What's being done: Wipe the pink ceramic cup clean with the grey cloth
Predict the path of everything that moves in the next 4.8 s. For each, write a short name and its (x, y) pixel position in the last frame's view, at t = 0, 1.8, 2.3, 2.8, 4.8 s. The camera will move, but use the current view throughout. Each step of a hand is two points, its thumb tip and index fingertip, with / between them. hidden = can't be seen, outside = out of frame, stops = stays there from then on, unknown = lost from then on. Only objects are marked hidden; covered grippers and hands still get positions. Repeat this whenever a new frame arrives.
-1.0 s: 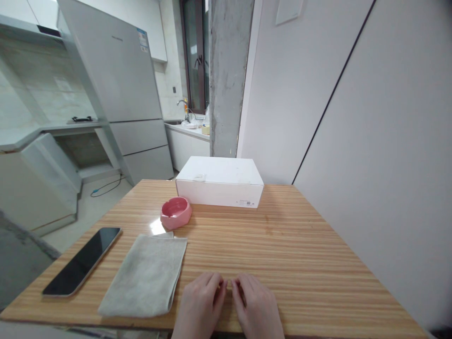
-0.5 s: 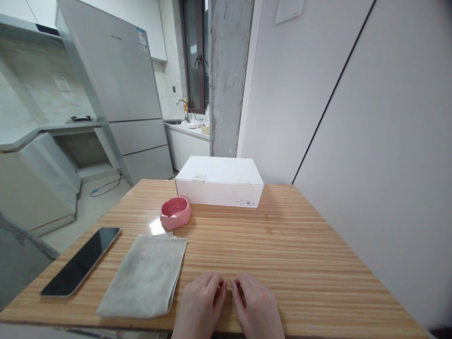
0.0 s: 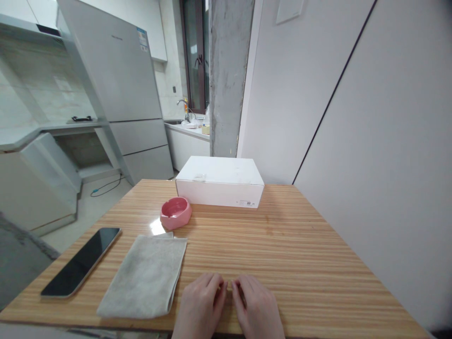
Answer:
pink ceramic cup: (176, 213) (223, 215) (220, 215) (220, 215) hidden
grey cloth: (146, 276) (146, 276) (146, 276) (133, 274) (229, 230)
left hand: (220, 282)/(221, 294) (231, 220)/(224, 202) (176, 269)/(176, 234) (118, 292)/(128, 282) unknown
right hand: (236, 284)/(235, 294) (238, 282)/(236, 292) (236, 284)/(235, 294) (235, 286)/(233, 293) (231, 257)/(221, 235)

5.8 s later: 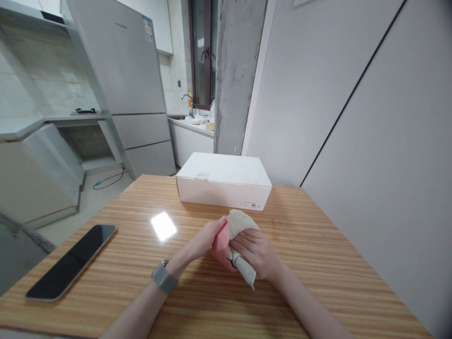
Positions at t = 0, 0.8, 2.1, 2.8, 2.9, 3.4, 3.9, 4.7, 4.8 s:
pink ceramic cup: (224, 240) (226, 249) (238, 234) (234, 232) (237, 230) (223, 245) (239, 231) (240, 229) (237, 234)
grey cloth: (242, 243) (244, 248) (256, 239) (252, 238) (254, 230) (240, 249) (257, 236) (259, 235) (254, 240)
right hand: (236, 262)/(225, 244) (240, 264)/(229, 250) (249, 249)/(240, 237) (245, 249)/(235, 238) (251, 241)/(239, 231) (238, 261)/(226, 247) (251, 248)/(241, 234) (251, 245)/(243, 236) (247, 251)/(239, 237)

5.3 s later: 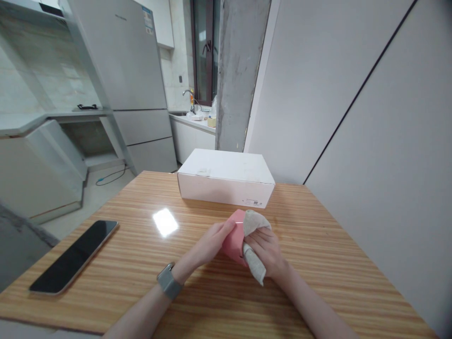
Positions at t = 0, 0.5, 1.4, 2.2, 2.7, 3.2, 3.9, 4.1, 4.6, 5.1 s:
pink ceramic cup: (234, 237) (233, 239) (236, 235) (248, 227) (235, 237) (239, 234) (244, 230) (229, 243) (244, 227) (228, 246)
grey cloth: (253, 242) (252, 245) (254, 244) (268, 231) (251, 247) (246, 256) (264, 239) (248, 255) (264, 232) (246, 254)
left hand: (236, 220)/(247, 231) (231, 216)/(239, 223) (234, 220)/(236, 224) (246, 239)/(248, 220) (237, 221)/(248, 223) unknown
right hand: (245, 255)/(237, 242) (249, 255)/(239, 242) (249, 254)/(239, 242) (259, 242)/(250, 232) (246, 257)/(238, 249) (245, 263)/(234, 254) (255, 246)/(247, 238) (246, 261)/(236, 253) (254, 243)/(247, 232) (245, 262)/(233, 252)

